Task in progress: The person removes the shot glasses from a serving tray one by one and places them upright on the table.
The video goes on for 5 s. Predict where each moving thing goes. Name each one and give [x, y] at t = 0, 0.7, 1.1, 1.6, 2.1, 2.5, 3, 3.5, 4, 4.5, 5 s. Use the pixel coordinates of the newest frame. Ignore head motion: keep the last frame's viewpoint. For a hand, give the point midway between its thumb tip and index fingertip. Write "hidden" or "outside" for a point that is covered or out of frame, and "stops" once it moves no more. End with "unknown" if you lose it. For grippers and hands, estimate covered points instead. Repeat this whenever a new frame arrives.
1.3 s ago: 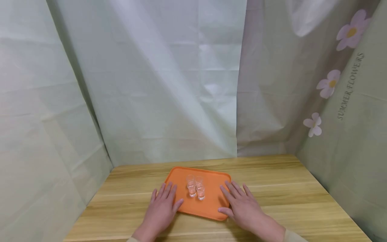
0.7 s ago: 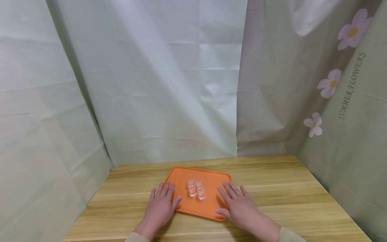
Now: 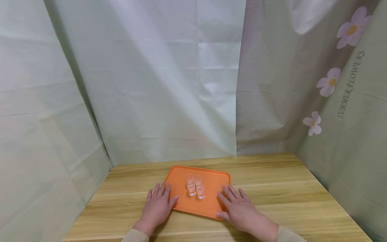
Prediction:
orange serving tray: [196, 192] [196, 192] [196, 192] [197, 192] [199, 193] [200, 192] [201, 193] [203, 193] stops
left hand: [167, 192] [166, 195] [166, 196] [166, 199] [168, 203] [170, 204] [171, 206] [173, 206] [175, 206] [169, 200] [167, 196]
right hand: [211, 205] [212, 206] [213, 205] [216, 204] [219, 202] [221, 201] [224, 201] [226, 201] [228, 201] [221, 193] [211, 189]

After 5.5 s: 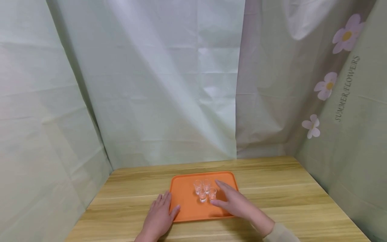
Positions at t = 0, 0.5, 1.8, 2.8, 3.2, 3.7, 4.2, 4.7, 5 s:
clear shot glass: [213, 196] [213, 196] [212, 195] [219, 192] [228, 186] [243, 182] [248, 177] stops
right hand: [207, 191] [206, 191] [205, 195] [211, 193] [221, 186] [235, 179] [242, 176] stops

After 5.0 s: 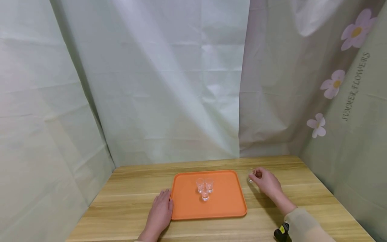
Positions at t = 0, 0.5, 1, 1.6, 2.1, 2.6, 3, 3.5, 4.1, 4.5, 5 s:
clear shot glass: [209, 186] [209, 186] [209, 186] [209, 186] [209, 186] [209, 185] [210, 185] [212, 185] [222, 185] [232, 184] [250, 184]
right hand: [245, 176] [245, 171] [227, 171] [207, 178] [204, 182] [202, 183] [201, 186] [203, 186] [213, 184] [224, 183] [241, 183]

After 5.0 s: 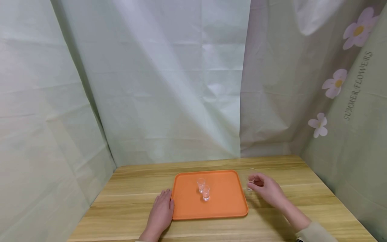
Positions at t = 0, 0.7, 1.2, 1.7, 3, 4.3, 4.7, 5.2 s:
clear shot glass: [251, 184] [264, 180] [263, 177] [261, 176] hidden [260, 175] stops
right hand: [242, 183] [256, 178] [255, 175] [254, 175] [237, 172] [198, 191] stops

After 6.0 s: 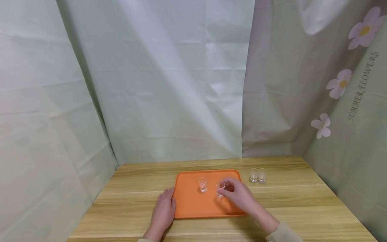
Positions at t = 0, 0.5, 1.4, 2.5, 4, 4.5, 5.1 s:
clear shot glass: [221, 190] [234, 188] [255, 186] [258, 186] hidden [257, 188] [257, 188]
right hand: [212, 189] [226, 186] [247, 183] [250, 186] [221, 178] [203, 181] [197, 182]

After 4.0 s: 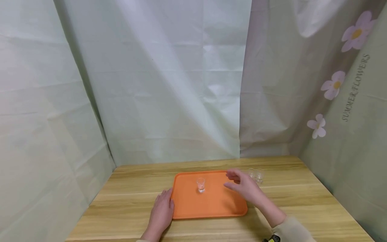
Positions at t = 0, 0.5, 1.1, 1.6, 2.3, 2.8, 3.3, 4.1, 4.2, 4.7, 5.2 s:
clear shot glass: [201, 186] [201, 186] [201, 186] [201, 186] [202, 186] [212, 186] [223, 183] [249, 176] [254, 176] [262, 177] [269, 177]
right hand: [219, 178] [202, 182] [195, 183] [193, 185] [194, 187] [203, 186] [214, 184] [240, 175] [244, 175] [254, 175] [261, 176]

